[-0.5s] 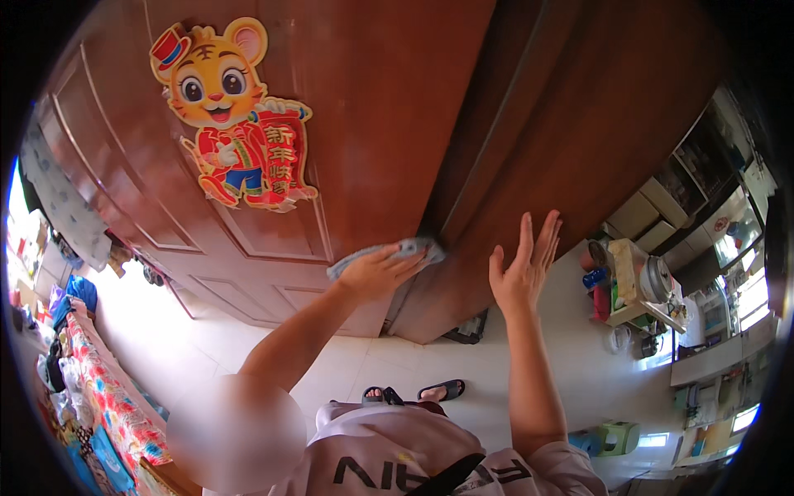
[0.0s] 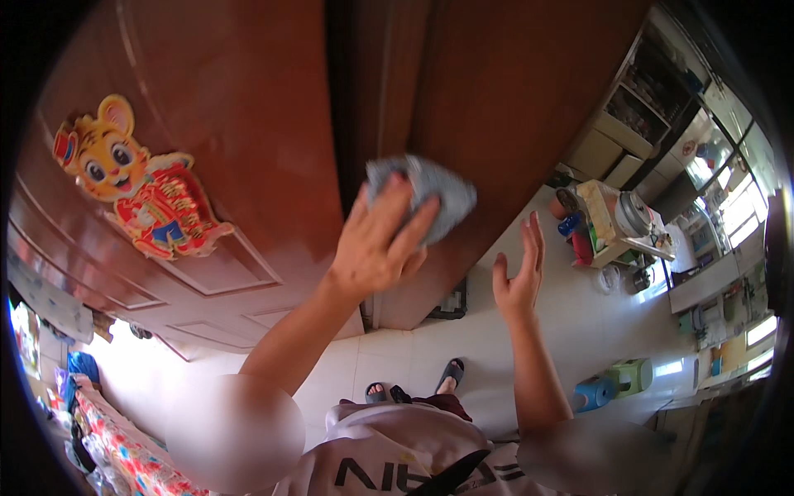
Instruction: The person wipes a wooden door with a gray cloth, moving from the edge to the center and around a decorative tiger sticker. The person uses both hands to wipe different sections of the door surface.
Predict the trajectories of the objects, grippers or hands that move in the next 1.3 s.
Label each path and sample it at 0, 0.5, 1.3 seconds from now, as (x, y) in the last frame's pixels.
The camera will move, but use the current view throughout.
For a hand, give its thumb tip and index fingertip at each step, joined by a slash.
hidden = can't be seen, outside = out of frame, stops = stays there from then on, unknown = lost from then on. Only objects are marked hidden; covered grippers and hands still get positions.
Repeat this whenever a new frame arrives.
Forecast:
gray cloth: (424, 195) (462, 268) (581, 269)
left hand: (420, 237)/(434, 200) (456, 286)/(479, 278) (579, 279)/(584, 257)
right hand: (507, 252)/(528, 219) (523, 271)/(534, 248) (586, 275)/(577, 269)

